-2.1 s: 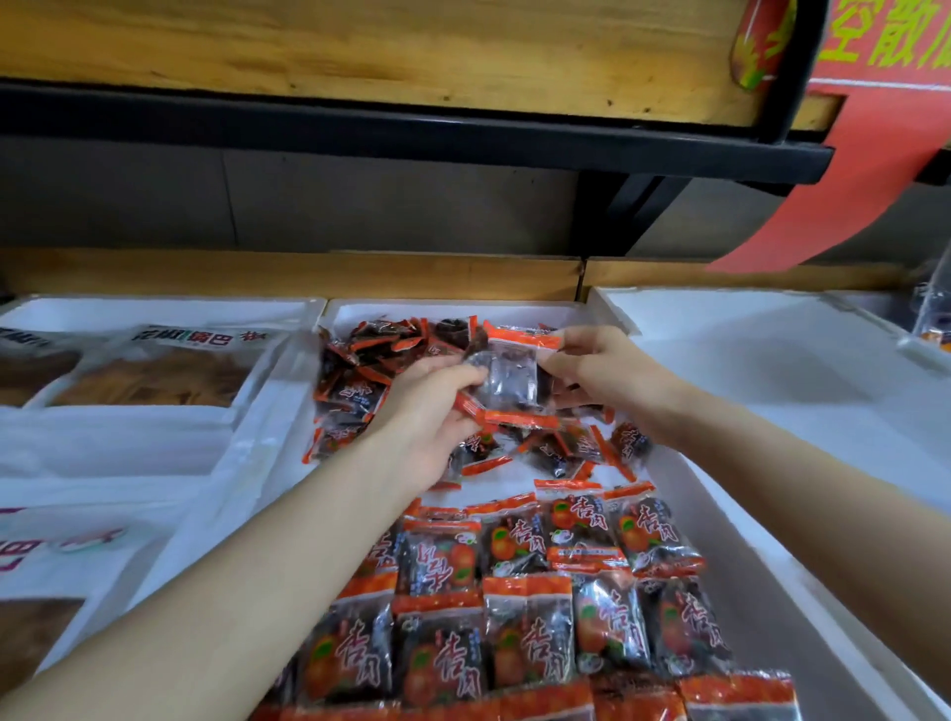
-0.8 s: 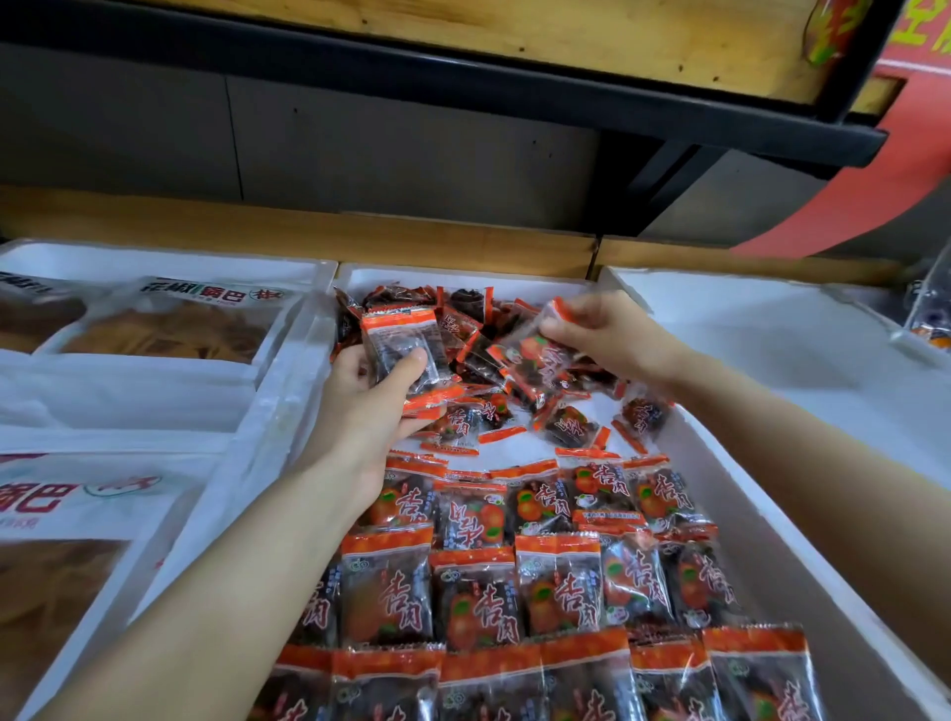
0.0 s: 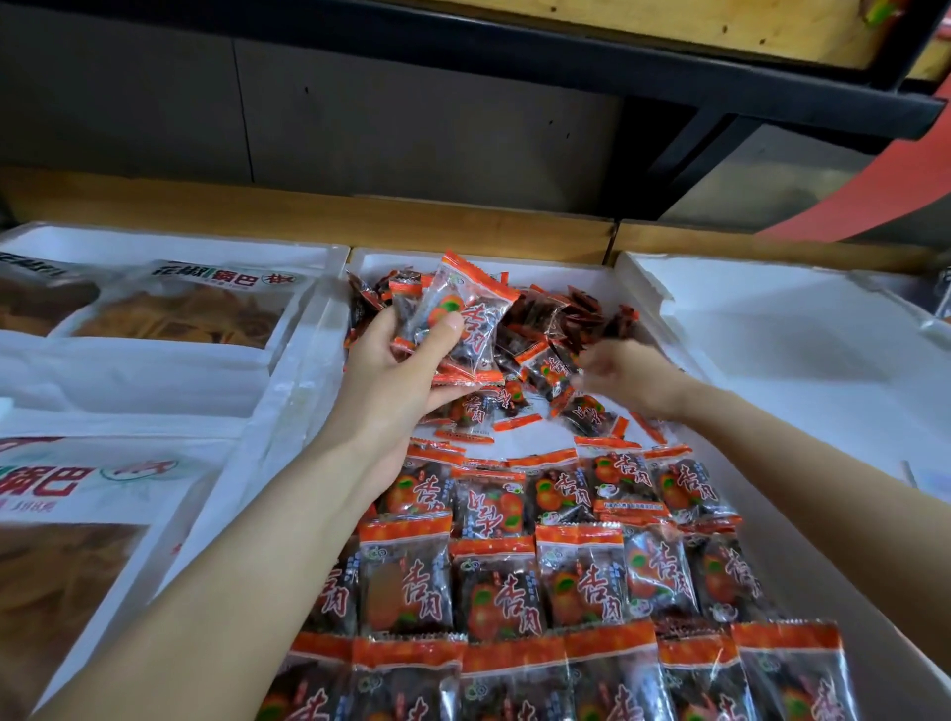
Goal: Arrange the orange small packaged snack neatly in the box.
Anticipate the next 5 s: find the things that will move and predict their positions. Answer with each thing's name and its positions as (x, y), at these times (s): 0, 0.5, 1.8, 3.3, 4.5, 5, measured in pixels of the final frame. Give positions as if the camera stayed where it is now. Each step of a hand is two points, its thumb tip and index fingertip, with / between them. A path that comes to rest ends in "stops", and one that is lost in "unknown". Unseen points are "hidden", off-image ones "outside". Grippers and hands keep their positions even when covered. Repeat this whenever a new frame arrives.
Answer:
orange-edged snack packet: hidden hidden hidden (358, 282) (464, 324) (475, 435)
orange-edged snack packet: (409, 294) (363, 280) (309, 267) (304, 289) (365, 325) (377, 338)
orange-edged snack packet: (461, 315) (420, 289) (369, 273) (431, 393) (422, 432) (422, 432)
orange-edged snack packet: (547, 372) (567, 377) (376, 430) (371, 425) hidden hidden
left hand: (458, 311)/(445, 290) (413, 287)/(405, 266) (367, 267)/(355, 254) (359, 294)/(337, 273) (390, 317)/(380, 293) (394, 325)/(384, 299)
right hand: (570, 379)/(581, 368) (568, 385)/(587, 375) (358, 419)/(362, 414) (437, 378)/(444, 381) (472, 324)/(479, 340) (481, 438)/(481, 409)

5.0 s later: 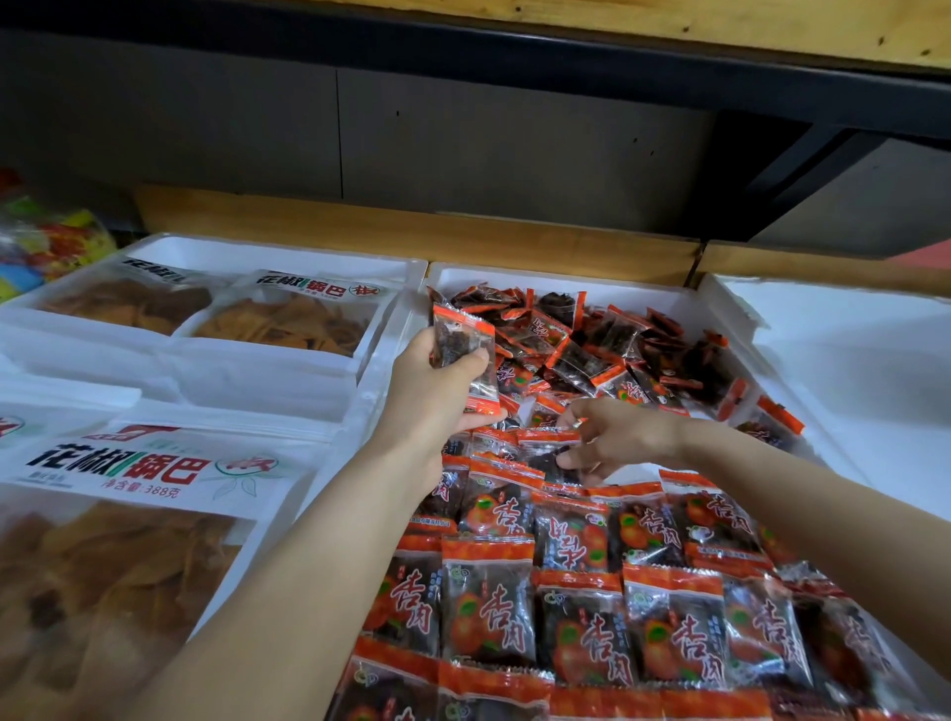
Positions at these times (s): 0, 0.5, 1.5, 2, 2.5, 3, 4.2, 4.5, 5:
orange-edged snack packet: (464, 354) (472, 360) (493, 373) (534, 383) (673, 364) (680, 451) (660, 466) stops
orange-edged snack packet: hidden (552, 419) (624, 455) (617, 470) stops
orange-edged snack packet: hidden hidden hidden hidden hidden (637, 394) (601, 394) (597, 371) (618, 353)
orange-edged snack packet: hidden hidden hidden hidden hidden hidden (642, 363) (636, 355) (680, 350)
left hand: (482, 342)/(471, 316) (491, 349)/(471, 323) (500, 359)/(504, 336) (535, 382)/(544, 357) (622, 392)/(625, 377) (615, 449)/(610, 455) (602, 416)/(604, 365) (607, 369)/(590, 354) (654, 348)/(650, 349)
right hand: (557, 461)/(555, 431) (551, 419)/(559, 391) (629, 422)/(627, 427) (604, 407)/(610, 413) (689, 342)/(694, 366) (670, 426)/(707, 439) (619, 389)/(610, 364) (643, 352)/(624, 346) (656, 394)/(652, 379)

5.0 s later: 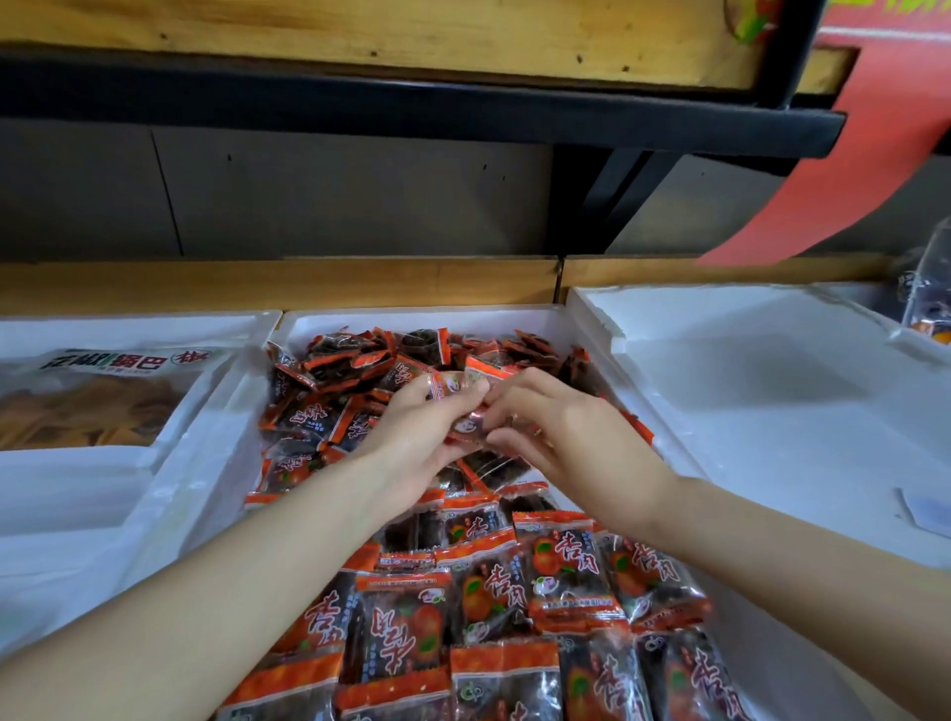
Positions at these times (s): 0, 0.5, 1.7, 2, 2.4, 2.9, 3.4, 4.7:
orange-edged snack packet: (450, 394) (473, 379) (479, 403) (467, 403) (397, 396) (336, 407) (251, 466) (58, 383)
orange-edged snack packet: (484, 389) (526, 383) (581, 489) (581, 497) (581, 497) (581, 497) hidden hidden
orange-edged snack packet: hidden hidden (494, 462) (494, 462) (486, 453) (426, 417) (260, 443) (111, 390)
left hand: (488, 381)/(491, 382) (517, 389)/(500, 360) (476, 390)/(478, 379) (461, 386)/(465, 379) (388, 375)/(386, 376) (329, 388)/(320, 402) (232, 418)/(285, 420) (154, 386)/(155, 372)
right hand: (487, 435)/(485, 417) (508, 407)/(526, 371) (569, 470)/(584, 481) (559, 453)/(559, 447) (488, 487)/(475, 432) (441, 398)/(446, 377) (317, 454)/(312, 448) (251, 500)/(264, 477)

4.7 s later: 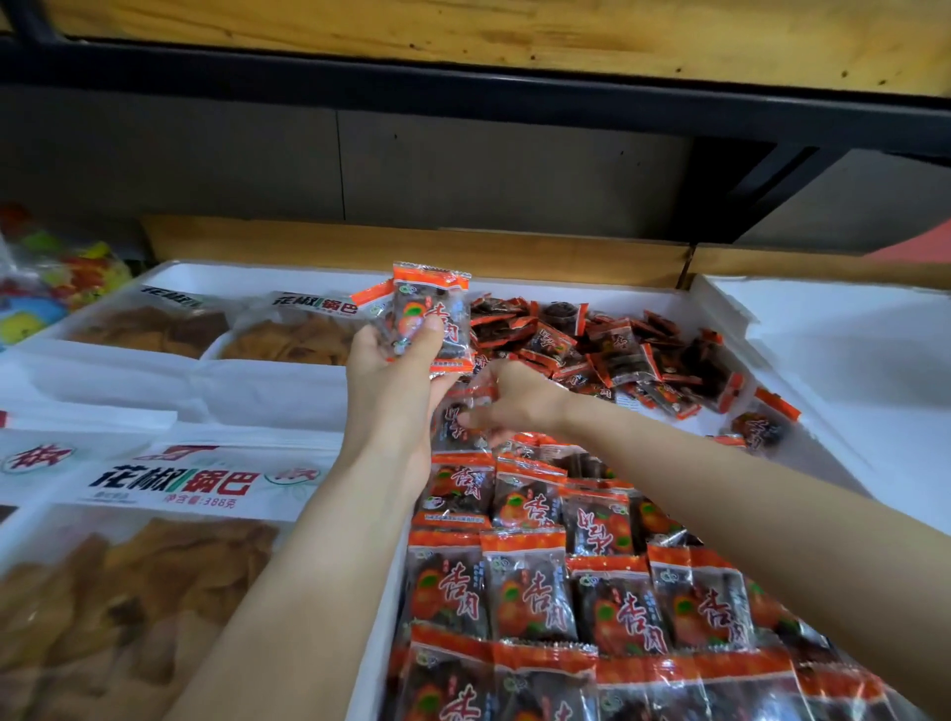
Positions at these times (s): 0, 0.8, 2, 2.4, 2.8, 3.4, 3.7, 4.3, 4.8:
orange-edged snack packet: (380, 308) (405, 318) (423, 324) (438, 329) (465, 359) (471, 367) (484, 377) (582, 391) (623, 442)
orange-edged snack packet: (428, 315) (454, 334) (472, 340) (485, 349) (521, 360) (581, 419) (564, 453) (562, 458) (560, 461)
orange-edged snack packet: hidden (528, 392) (518, 439) stops
left hand: (434, 318)/(420, 309) (456, 333)/(443, 324) (474, 338)/(458, 324) (489, 347)/(472, 329) (506, 367)/(494, 353) (480, 364)/(470, 341) (487, 372)/(489, 346) (567, 407)/(565, 382) (581, 446)/(580, 417)
right hand: (457, 421)/(469, 404) (525, 428)/(538, 372) (500, 429)/(517, 440) (502, 418)/(510, 419) (527, 355)/(522, 366) (580, 412)/(582, 409) (561, 449)/(567, 435) (582, 368)/(571, 380) (606, 414)/(618, 427)

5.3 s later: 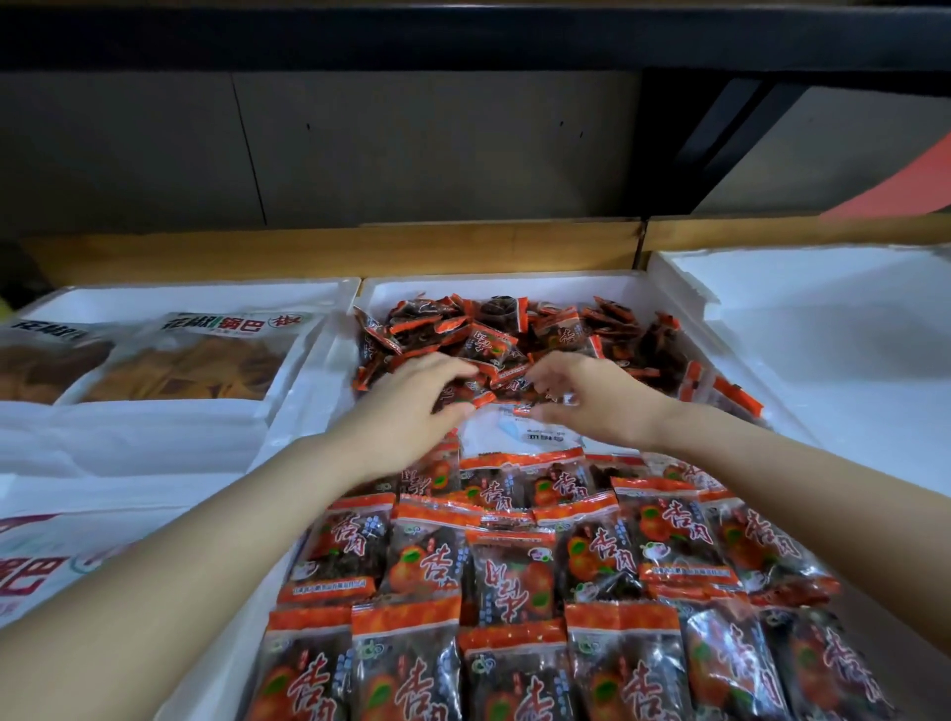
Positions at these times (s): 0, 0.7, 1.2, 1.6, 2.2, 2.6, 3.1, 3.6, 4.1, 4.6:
orange-edged snack packet: hidden (454, 370) (419, 361) (386, 348) (408, 370) (507, 355) (541, 372) (591, 393) (696, 397) (676, 451)
orange-edged snack packet: hidden (406, 351) (392, 353) (341, 343) (366, 360) (455, 343) (486, 354) (538, 397) (549, 424) (576, 424)
orange-edged snack packet: hidden hidden hidden (469, 356) (485, 359) (616, 418) (611, 462) (624, 455) (624, 455) hidden
left hand: (478, 399)/(484, 358) (421, 356)/(415, 327) (390, 311)/(413, 320) (398, 327)/(387, 324) (420, 345)/(400, 339) (518, 327)/(488, 324) (548, 348)/(517, 338) (601, 368)/(572, 368) (550, 391)/(555, 382) (580, 388)/(584, 377)
right hand: (526, 410)/(523, 374) (443, 397)/(460, 355) (422, 344)/(430, 344) (474, 329)/(484, 326) (479, 344)/(488, 350) (613, 391)/(625, 391) (594, 447)/(594, 452) (593, 366)/(583, 373) (692, 372)/(697, 374) (692, 371)/(699, 352)

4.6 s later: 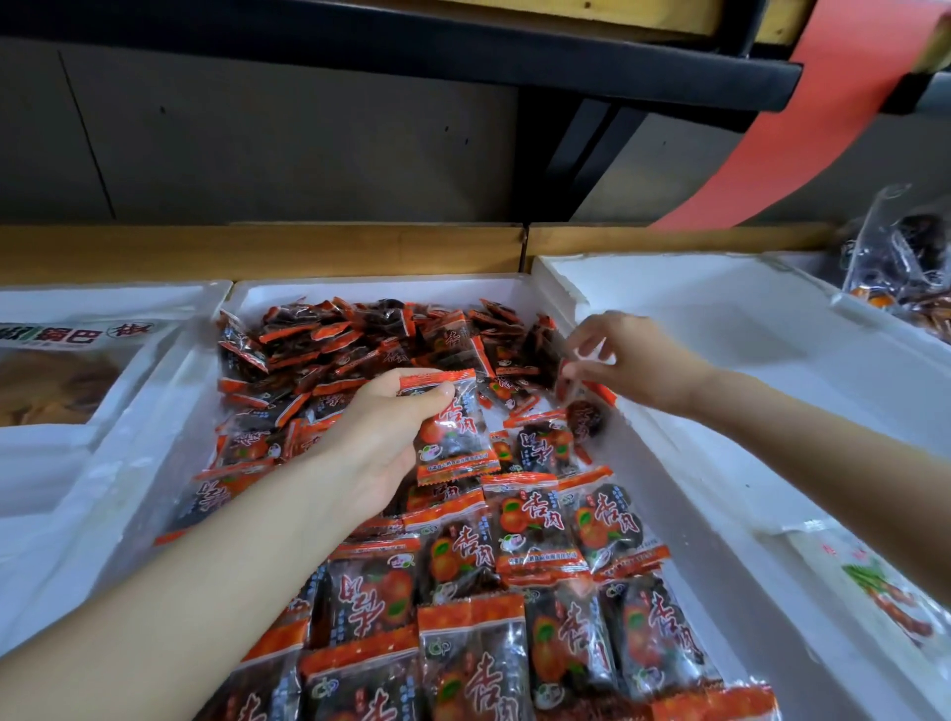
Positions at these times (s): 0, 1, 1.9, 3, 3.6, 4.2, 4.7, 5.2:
orange-edged snack packet: (449, 427) (434, 455) (103, 435) (279, 411) (331, 462) (340, 453) (322, 483) (314, 490)
orange-edged snack packet: (587, 409) (455, 391) (247, 449) (171, 497) (243, 476) (250, 473) (251, 492) (234, 489)
left hand: (452, 391)/(456, 379) (433, 360)/(463, 375) (62, 415)/(28, 384) (178, 374)/(203, 352) (258, 479)/(278, 413) (257, 468)/(276, 411) (264, 463)/(280, 414) (336, 352)/(333, 305)
right hand: (559, 369)/(567, 350) (459, 339)/(480, 368) (236, 423)/(268, 437) (271, 386)/(282, 400) (328, 454)/(328, 431) (334, 429)/(333, 418) (314, 456)/(317, 433) (454, 381)/(434, 338)

